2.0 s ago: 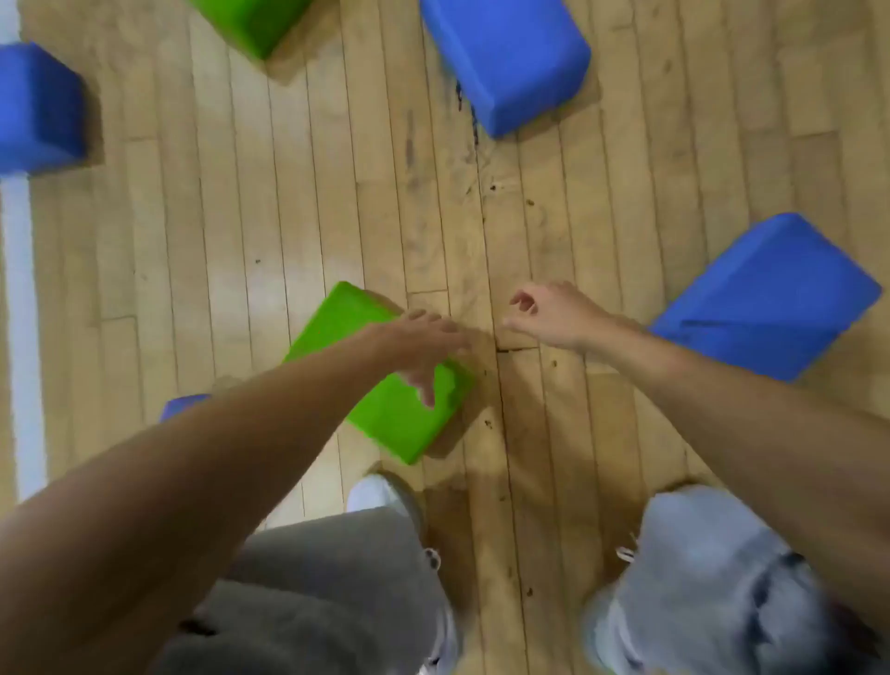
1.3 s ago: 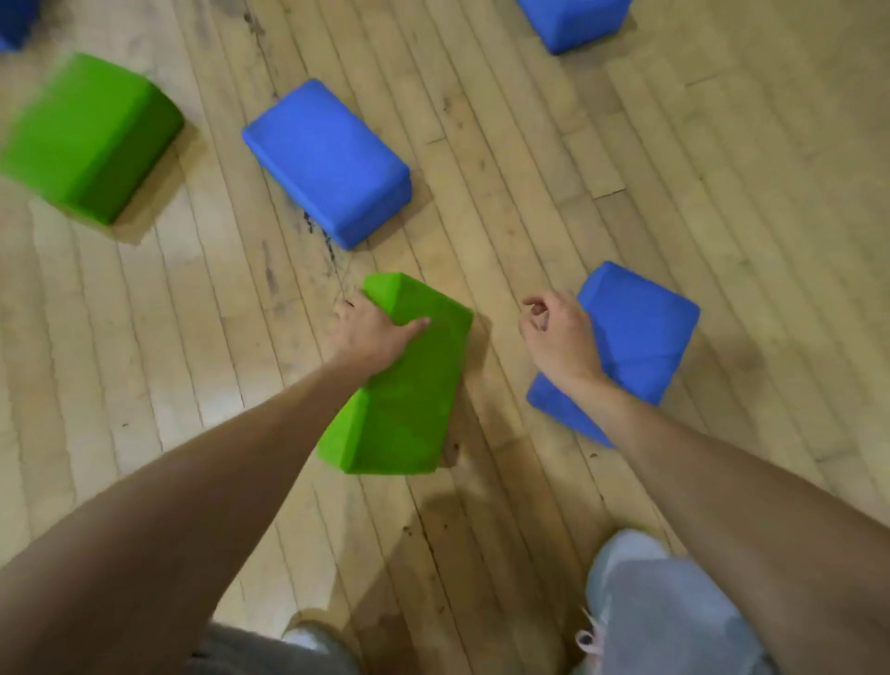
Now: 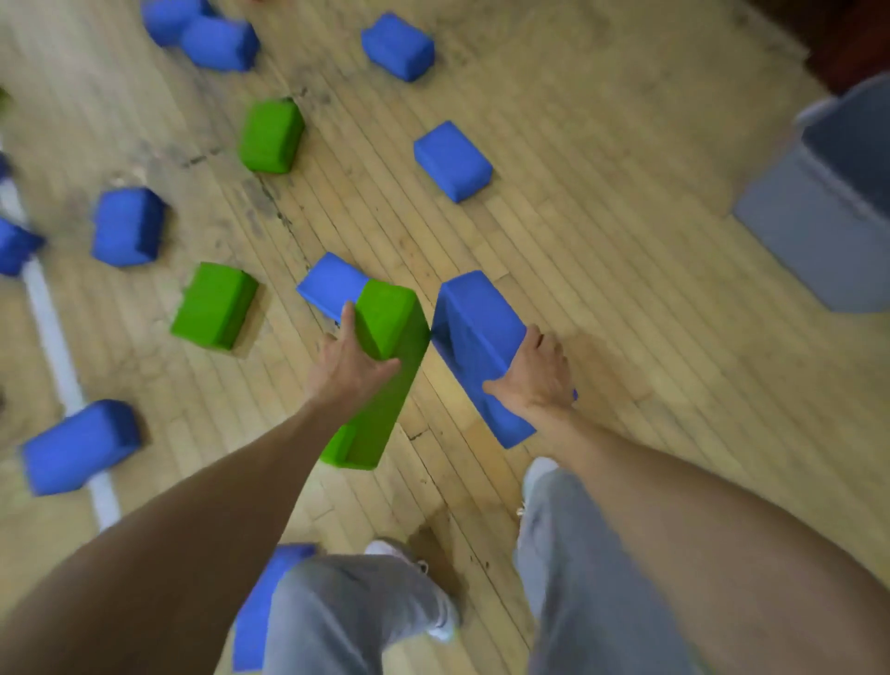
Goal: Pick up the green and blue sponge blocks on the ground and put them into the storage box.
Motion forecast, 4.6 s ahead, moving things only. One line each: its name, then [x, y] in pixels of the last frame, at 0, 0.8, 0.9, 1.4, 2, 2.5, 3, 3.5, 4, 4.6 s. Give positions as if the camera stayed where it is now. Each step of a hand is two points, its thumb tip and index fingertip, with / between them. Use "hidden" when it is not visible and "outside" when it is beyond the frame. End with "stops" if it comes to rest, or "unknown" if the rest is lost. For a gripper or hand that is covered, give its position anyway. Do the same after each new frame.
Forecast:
green sponge block: [377, 376] outside outside outside outside [852, 159] [832, 168] stops
blue sponge block: [487, 356] outside outside outside outside [848, 246] [822, 257] [822, 257] [822, 257] hidden

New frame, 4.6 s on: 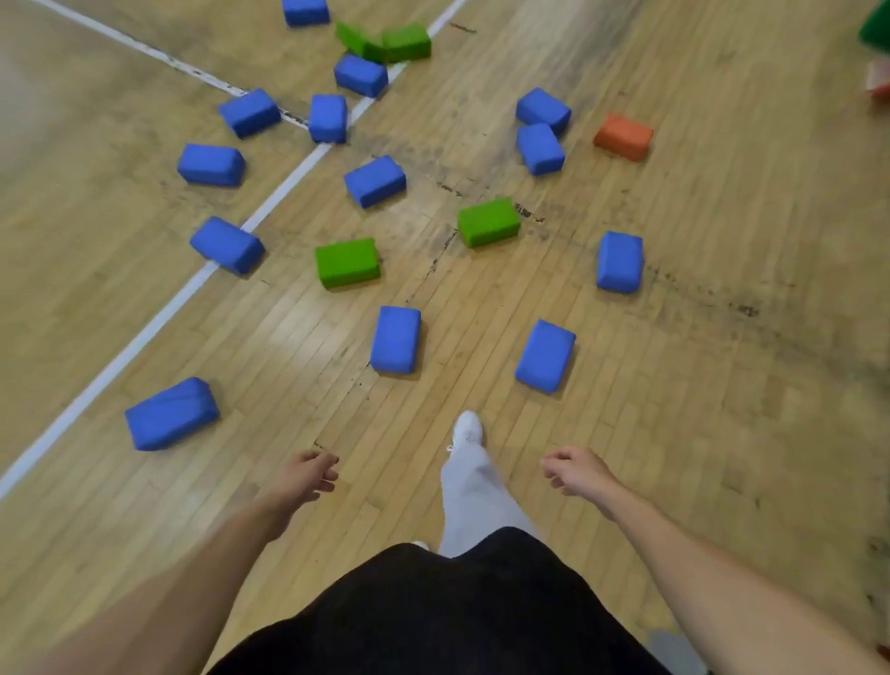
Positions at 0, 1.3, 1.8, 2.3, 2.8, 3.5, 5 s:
blue sponge block: [396, 340] [394, 334] [428, 318] [497, 326] [499, 328] [510, 245] outside
blue sponge block: [545, 356] [545, 356] [545, 356] [544, 357] [532, 358] [582, 304] outside
left hand: [332, 455]/[337, 464] [391, 337]/[380, 331] [433, 321]/[416, 306] [502, 333]/[493, 310] [504, 337]/[497, 315] [521, 251]/[502, 218] outside
right hand: [544, 465]/[542, 471] [406, 343]/[422, 332] [434, 340]/[437, 335] [545, 359]/[567, 363] [521, 358]/[526, 369] [567, 307]/[615, 308] outside

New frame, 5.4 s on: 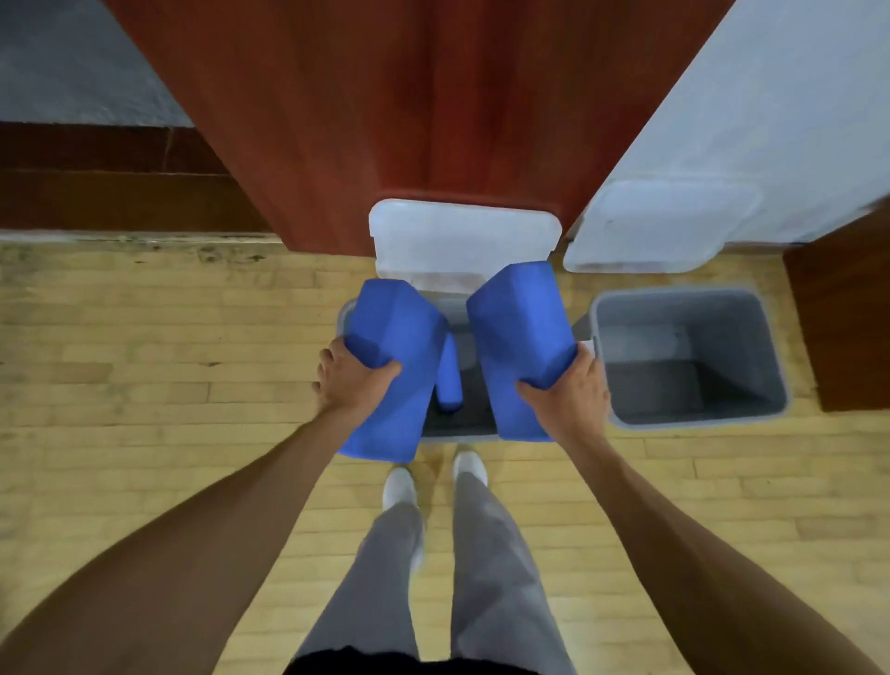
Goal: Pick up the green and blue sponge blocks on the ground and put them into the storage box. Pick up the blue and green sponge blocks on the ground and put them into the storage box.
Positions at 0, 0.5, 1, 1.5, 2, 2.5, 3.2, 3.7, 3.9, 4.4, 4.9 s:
blue sponge block: [392, 369] [413, 353] stops
blue sponge block: [524, 351] [490, 369] [484, 380] stops
left hand: [395, 360]/[343, 338] [430, 353]/[397, 338] [407, 353]/[402, 351] [300, 513]/[311, 512] outside outside outside outside outside outside outside
right hand: [517, 384]/[575, 350] [481, 366]/[507, 353] [477, 367]/[479, 371] [413, 438]/[435, 447] outside outside outside outside outside outside outside

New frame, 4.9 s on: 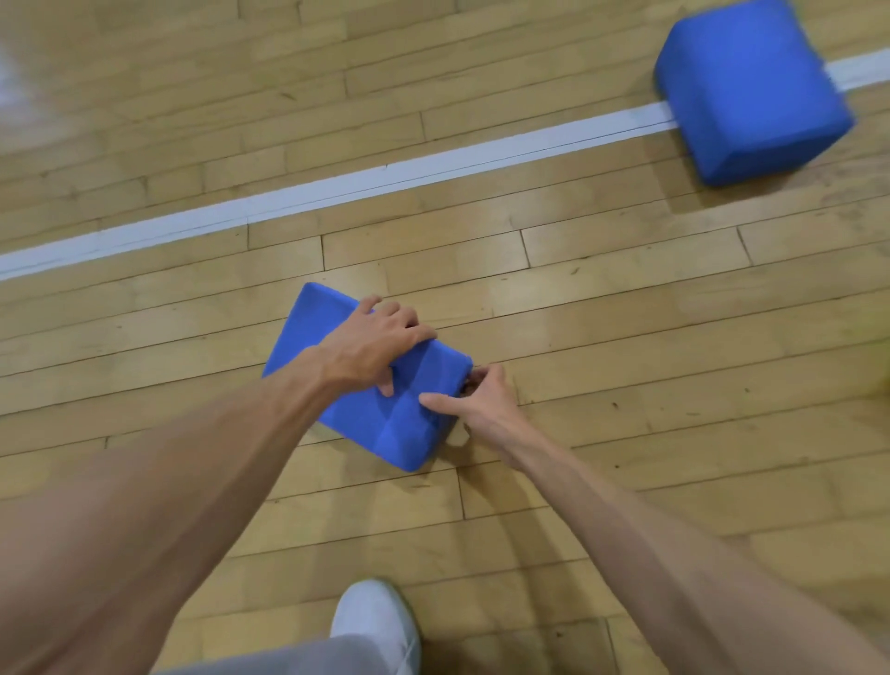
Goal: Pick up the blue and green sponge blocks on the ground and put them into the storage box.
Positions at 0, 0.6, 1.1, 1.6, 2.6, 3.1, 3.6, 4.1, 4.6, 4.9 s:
blue sponge block: [369, 376] [654, 334] [741, 303] [749, 317] hidden hidden hidden hidden hidden hidden
left hand: [390, 384]/[434, 328] [751, 315]/[686, 239] [831, 298]/[805, 224] [851, 320]/[831, 224] unknown
right hand: [423, 399]/[465, 374] [789, 303]/[798, 300] outside outside unknown

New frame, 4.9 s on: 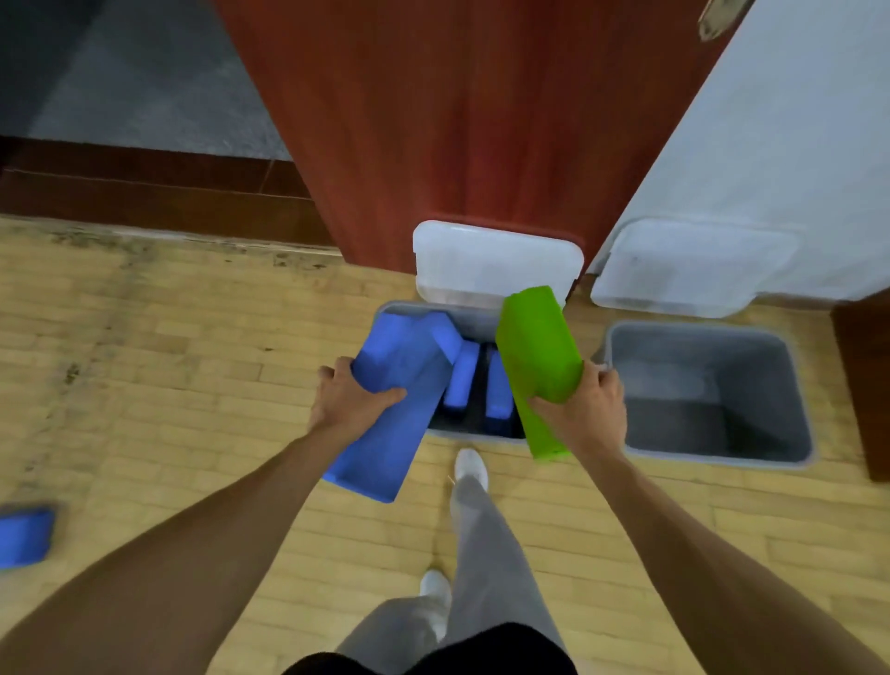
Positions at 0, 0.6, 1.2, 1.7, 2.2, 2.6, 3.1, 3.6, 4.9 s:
blue sponge block: [389, 405] [457, 360] stops
green sponge block: [541, 369] [522, 356] [510, 368] stops
left hand: [405, 390]/[358, 366] [461, 336]/[434, 336] [418, 347]/[422, 356] [241, 497]/[255, 496] outside outside outside outside outside
right hand: [529, 398]/[579, 368] [504, 355]/[540, 348] [479, 372]/[481, 377] [403, 423]/[408, 430] [216, 633]/[233, 631] outside outside outside outside

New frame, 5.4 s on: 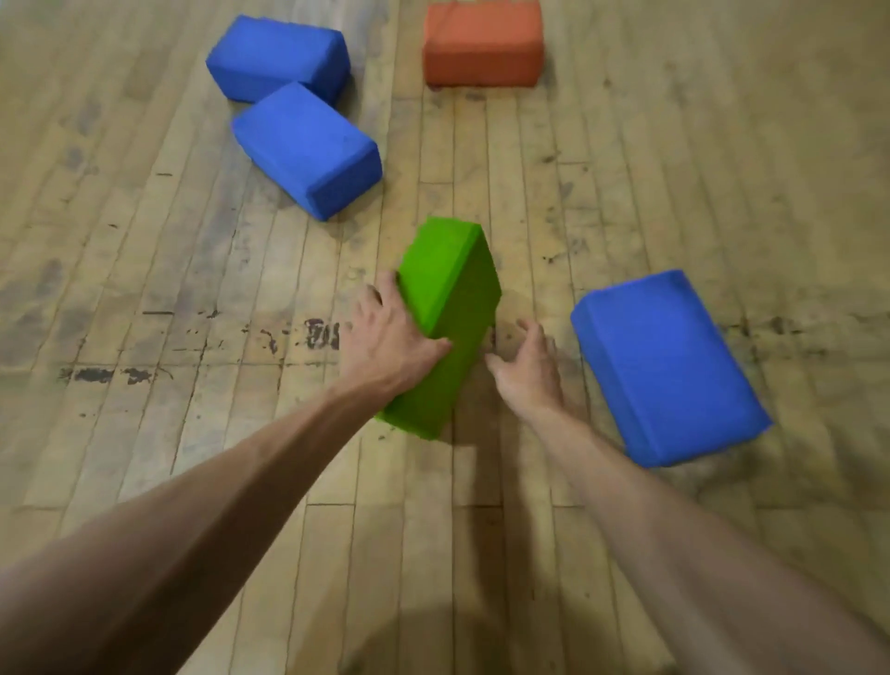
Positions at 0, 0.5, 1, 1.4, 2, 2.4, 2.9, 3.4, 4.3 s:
green sponge block: [439, 324] [494, 328] [494, 329] [411, 352] hidden hidden hidden hidden hidden
blue sponge block: [670, 367] [645, 365] [572, 379] [540, 386] hidden hidden hidden hidden hidden
left hand: [452, 337]/[391, 267] [519, 350]/[470, 278] [513, 358]/[466, 282] [438, 361]/[362, 330] unknown
right hand: [490, 353]/[519, 322] [651, 368]/[738, 375] [575, 407]/[588, 413] [547, 419]/[598, 403] unknown

